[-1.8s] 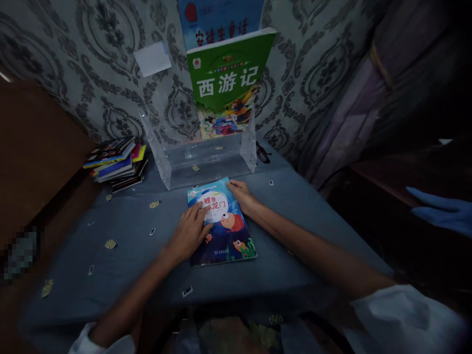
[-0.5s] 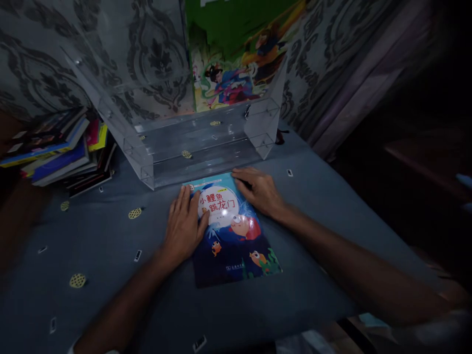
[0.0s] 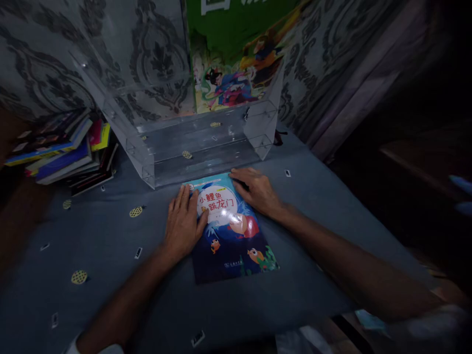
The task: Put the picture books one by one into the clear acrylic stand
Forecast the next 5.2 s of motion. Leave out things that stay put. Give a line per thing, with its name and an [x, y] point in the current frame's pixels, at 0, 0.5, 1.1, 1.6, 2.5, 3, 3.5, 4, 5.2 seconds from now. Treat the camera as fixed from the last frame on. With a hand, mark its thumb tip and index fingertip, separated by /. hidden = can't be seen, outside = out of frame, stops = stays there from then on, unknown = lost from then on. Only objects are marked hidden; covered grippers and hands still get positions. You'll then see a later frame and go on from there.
left hand: [206, 209]/[197, 191] [205, 204]/[198, 187] [205, 200]/[199, 184] [218, 189]/[216, 177] [217, 196]/[213, 183] [204, 196]/[198, 183] [227, 190]/[223, 177] [235, 187]/[238, 172] [238, 192]/[247, 180]
right hand: [234, 183]/[225, 178] [231, 177]/[224, 179] [235, 176]/[226, 176] [241, 171]/[230, 169] [236, 186]/[228, 182] [236, 187]/[227, 182] [236, 187]/[226, 181] [241, 188]/[230, 179] [246, 201]/[235, 194]

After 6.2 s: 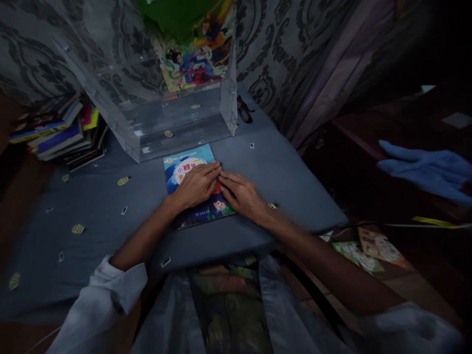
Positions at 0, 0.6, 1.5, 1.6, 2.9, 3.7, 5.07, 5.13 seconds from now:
left hand: [215, 180]/[224, 170] [219, 198]/[229, 187] [222, 198]/[229, 186] [223, 203]/[231, 190] [184, 242]/[186, 219] [179, 239]/[183, 224] [180, 183]/[179, 170] [179, 177]/[177, 164]
right hand: [221, 188]/[211, 180] [226, 221]/[218, 198] [228, 208]/[218, 199] [230, 210]/[219, 202] [235, 221]/[223, 212] [170, 223]/[164, 220] [200, 168]/[198, 156] [201, 169]/[199, 156]

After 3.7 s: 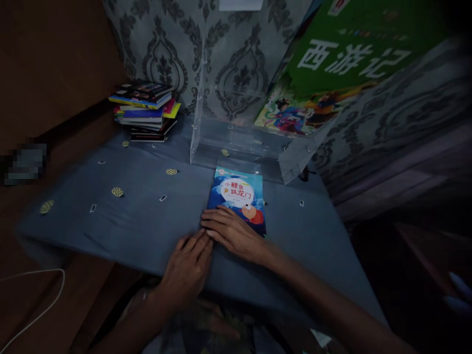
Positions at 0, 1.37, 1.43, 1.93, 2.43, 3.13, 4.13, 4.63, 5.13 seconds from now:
blue picture book with carp cover: [237, 202] [237, 202] [237, 202] [240, 210] [243, 205] [257, 200] [255, 209] [252, 210] [262, 210]
left hand: [206, 253]/[214, 240] [221, 198]/[225, 186] [222, 192]/[224, 180] [231, 174]/[225, 167] unknown
right hand: [206, 233]/[198, 226] [245, 195]/[245, 182] [245, 196]/[247, 184] [249, 201]/[249, 186] [255, 197]/[255, 182] [271, 207]/[255, 181] [248, 219]/[262, 188] [243, 222]/[261, 189] [279, 236]/[258, 189]

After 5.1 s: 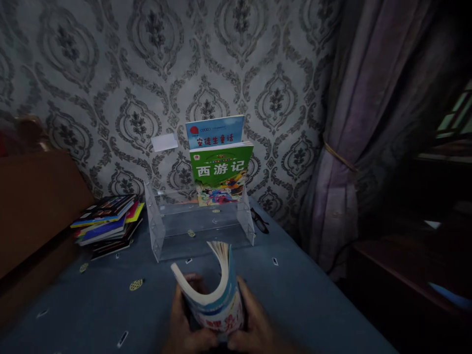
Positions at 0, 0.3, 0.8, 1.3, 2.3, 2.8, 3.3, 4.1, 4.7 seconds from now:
blue picture book with carp cover: [215, 311] [218, 314] [216, 294] [219, 282] [219, 286] [223, 218] [222, 204] [230, 250] [218, 257]
left hand: [215, 337]/[202, 281] [216, 351]/[203, 280] [206, 317]/[191, 268] [201, 296]/[192, 272] [206, 300]/[192, 264] [205, 234]/[191, 208] [207, 221]/[193, 199] [208, 268]/[198, 252] [207, 269]/[197, 250]
right hand: [230, 348]/[212, 279] [245, 349]/[212, 279] [242, 284]/[227, 257] [259, 267]/[246, 272] [255, 291]/[244, 279] [254, 228]/[254, 232] [248, 213]/[245, 213] [242, 281]/[240, 265] unknown

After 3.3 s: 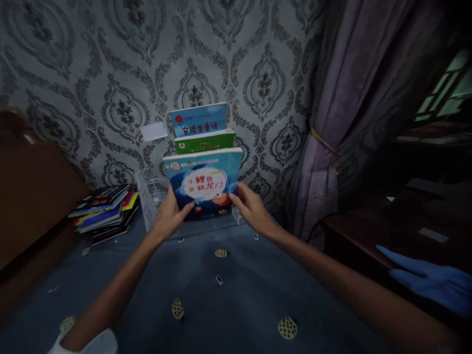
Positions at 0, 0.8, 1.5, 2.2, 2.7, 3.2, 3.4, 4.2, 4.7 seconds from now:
blue picture book with carp cover: [206, 187] [218, 228] [207, 233] [213, 228] [215, 231] [213, 233] [211, 232] [203, 153] [201, 154]
left hand: [194, 203]/[182, 185] [197, 243]/[189, 231] [195, 243]/[188, 229] [197, 245]/[189, 232] [197, 242]/[189, 229] [192, 247]/[182, 235] [191, 247]/[182, 235] [182, 173]/[180, 168] [181, 165]/[180, 166]
right hand: [229, 194]/[228, 195] [226, 252]/[226, 241] unknown

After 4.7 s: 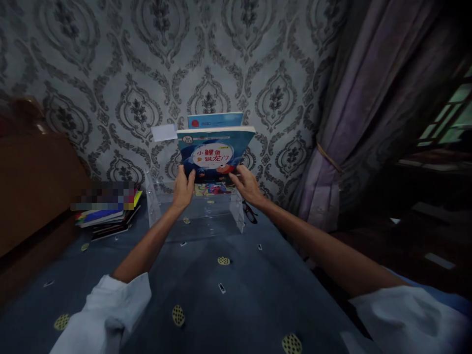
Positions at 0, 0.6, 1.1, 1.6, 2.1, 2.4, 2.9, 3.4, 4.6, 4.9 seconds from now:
blue picture book with carp cover: [212, 159] [215, 156] [216, 158] [216, 158] [217, 160] [214, 162] [213, 168] stops
left hand: [193, 169]/[191, 169] [197, 168]/[194, 168] [201, 169]/[191, 162] [204, 162]/[200, 154] [204, 164]/[200, 157] [201, 168]/[190, 157] [198, 173]/[191, 169] [198, 172]/[193, 172] [200, 146]/[205, 149] [199, 145]/[205, 147]
right hand: [230, 173]/[230, 176] [231, 171]/[230, 170] [232, 174]/[233, 174] [233, 174]/[235, 174] [233, 175]/[236, 176] [235, 175]/[235, 174] [238, 175]/[234, 169] [239, 176]/[232, 167] [234, 160]/[232, 154] [235, 157]/[231, 152]

